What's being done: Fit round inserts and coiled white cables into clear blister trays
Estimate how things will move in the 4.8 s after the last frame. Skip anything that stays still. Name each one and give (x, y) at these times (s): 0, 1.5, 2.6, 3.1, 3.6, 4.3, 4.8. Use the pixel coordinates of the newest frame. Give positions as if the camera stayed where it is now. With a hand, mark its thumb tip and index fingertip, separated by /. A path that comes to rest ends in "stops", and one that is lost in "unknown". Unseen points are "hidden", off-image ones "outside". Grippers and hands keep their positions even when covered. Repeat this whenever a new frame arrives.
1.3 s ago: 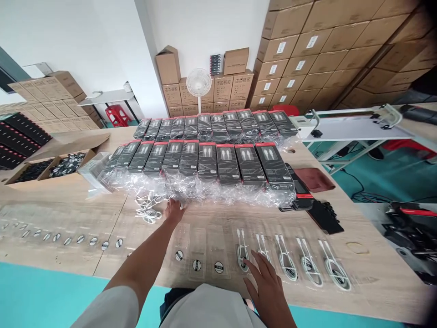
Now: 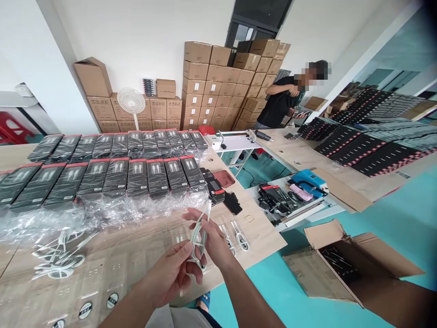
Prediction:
coiled white cable: (199, 237) (183, 231) (183, 235) (168, 287) (180, 268) (174, 253) (169, 254)
clear blister tray with round insert: (156, 262) (156, 262) (156, 262) (156, 262) (162, 255) (164, 258) (162, 260)
left hand: (193, 242)/(200, 256) (177, 227)/(176, 245) (176, 236)/(183, 248) (143, 266)/(142, 271) (159, 243)/(140, 231) (164, 233)/(160, 236) (160, 240)/(153, 227)
right hand: (203, 217)/(189, 209) (190, 220)/(188, 211) (184, 224)/(180, 220) (165, 292)/(163, 294) (175, 267)/(175, 267) (167, 243)/(171, 246) (163, 244)/(165, 253)

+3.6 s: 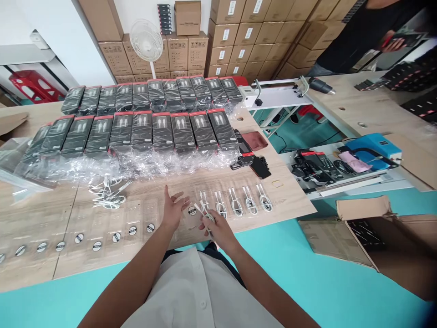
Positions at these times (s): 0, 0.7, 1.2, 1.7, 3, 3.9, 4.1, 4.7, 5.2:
coiled white cable: (207, 218) (203, 205) (198, 206) (194, 207) (196, 210) (189, 207) (193, 214) (186, 212) (197, 219)
clear blister tray with round insert: (190, 206) (197, 209) (194, 210) (192, 211) (193, 212) (189, 209) (192, 215) (186, 214) (196, 220)
left hand: (187, 196)/(169, 185) (193, 188)/(189, 191) (190, 193)/(182, 182) (185, 186)/(181, 192) (190, 185)/(186, 187) (183, 188)/(181, 191) (191, 193)/(188, 195) (185, 194)/(182, 192) (194, 203)/(189, 195)
right hand: (203, 217)/(202, 216) (197, 196)/(199, 200) (191, 197)/(193, 205) (187, 198)/(191, 205) (193, 200)/(194, 202) (195, 211)/(198, 212) (195, 210)/(195, 204) (193, 217)/(194, 204) (192, 211)/(194, 205)

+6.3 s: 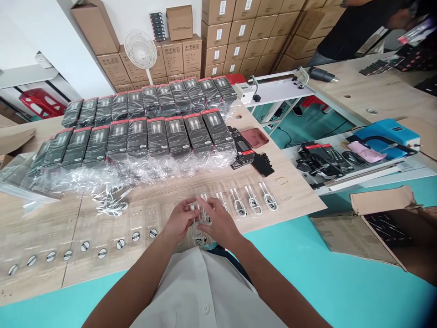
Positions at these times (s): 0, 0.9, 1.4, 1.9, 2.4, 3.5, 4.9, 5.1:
coiled white cable: (199, 230) (210, 237) (211, 236) (210, 229) (206, 225) (195, 216) stops
clear blister tray with round insert: (199, 231) (210, 238) (211, 237) (210, 230) (206, 226) (194, 216) (192, 220) (192, 220)
left hand: (201, 209)/(197, 199) (222, 237)/(217, 222) (219, 232)/(216, 220) (219, 221)/(218, 210) (210, 217)/(212, 207) (197, 213)/(183, 200) unknown
right hand: (200, 224)/(198, 198) (225, 223)/(221, 230) (219, 219)/(231, 231) (218, 205)/(220, 203) (212, 200)/(214, 190) (243, 227)/(239, 221) (258, 172)/(265, 162) (258, 170)/(263, 160)

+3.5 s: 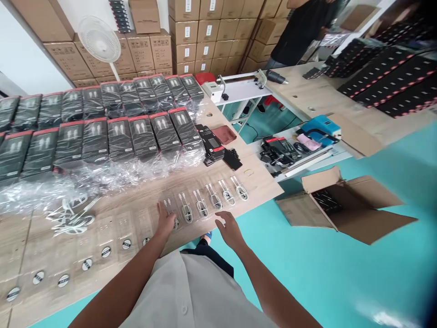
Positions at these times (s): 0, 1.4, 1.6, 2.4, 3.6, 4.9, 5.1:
coiled white cable: (173, 217) (172, 220) (172, 220) (182, 211) (149, 215) stops
clear blister tray with round insert: (171, 217) (170, 221) (170, 221) (179, 212) (145, 214) stops
coiled white cable: hidden hidden hidden hidden (104, 227) (90, 234) (93, 230)
right hand: (218, 220)/(214, 215) (229, 166)/(235, 156) (230, 164)/(233, 154) (244, 189)/(240, 180) (112, 225)/(112, 226) (98, 236)/(98, 246) (104, 225)/(102, 225)

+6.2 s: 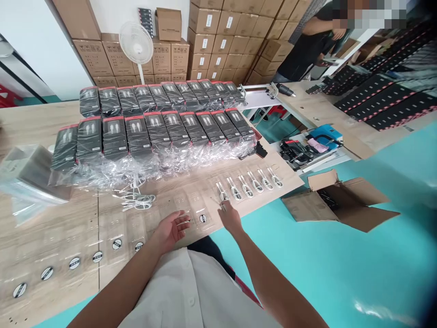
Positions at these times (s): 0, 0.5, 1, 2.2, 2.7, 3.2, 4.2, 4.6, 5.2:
coiled white cable: (223, 207) (217, 207) (209, 215) (191, 216) (192, 216) (186, 208) (187, 213) stops
clear blister tray with round insert: (200, 210) (200, 210) (196, 209) (189, 218) (191, 216) (186, 215) (188, 214) (188, 216) (188, 218)
left hand: (181, 211)/(184, 211) (197, 197)/(186, 189) (191, 198)/(193, 197) (186, 202)/(181, 196) (183, 196)/(179, 199) (179, 190)/(176, 193) (185, 197)/(182, 193) (188, 194)/(182, 194) (184, 192)/(182, 194)
right hand: (219, 208)/(219, 204) (215, 207)/(214, 204) (206, 201)/(204, 208) (185, 204)/(189, 214) (182, 205)/(187, 212) (185, 204)/(185, 204) (189, 201)/(188, 207) (187, 201)/(190, 209) (193, 208)/(186, 205)

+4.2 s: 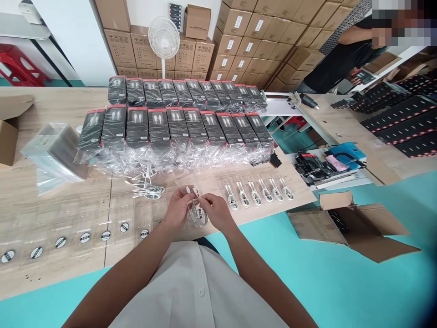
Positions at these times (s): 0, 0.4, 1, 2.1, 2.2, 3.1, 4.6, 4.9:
coiled white cable: (197, 210) (197, 211) (195, 211) (200, 226) (198, 224) (210, 209) hidden hidden
clear blister tray with round insert: (195, 211) (196, 214) (195, 215) (199, 227) (198, 225) (210, 207) hidden hidden
left hand: (197, 194)/(194, 189) (201, 192)/(194, 191) (197, 189)/(193, 191) (205, 199)/(200, 202) (204, 198)/(199, 202) (194, 204)/(185, 188) (198, 205)/(197, 204) (202, 210)/(203, 211)
right hand: (200, 198)/(198, 205) (198, 198)/(199, 206) (203, 206)/(196, 203) (199, 213)/(200, 210) (199, 213)/(200, 209) (213, 217)/(213, 209) (207, 192)/(203, 187) (208, 193)/(210, 194)

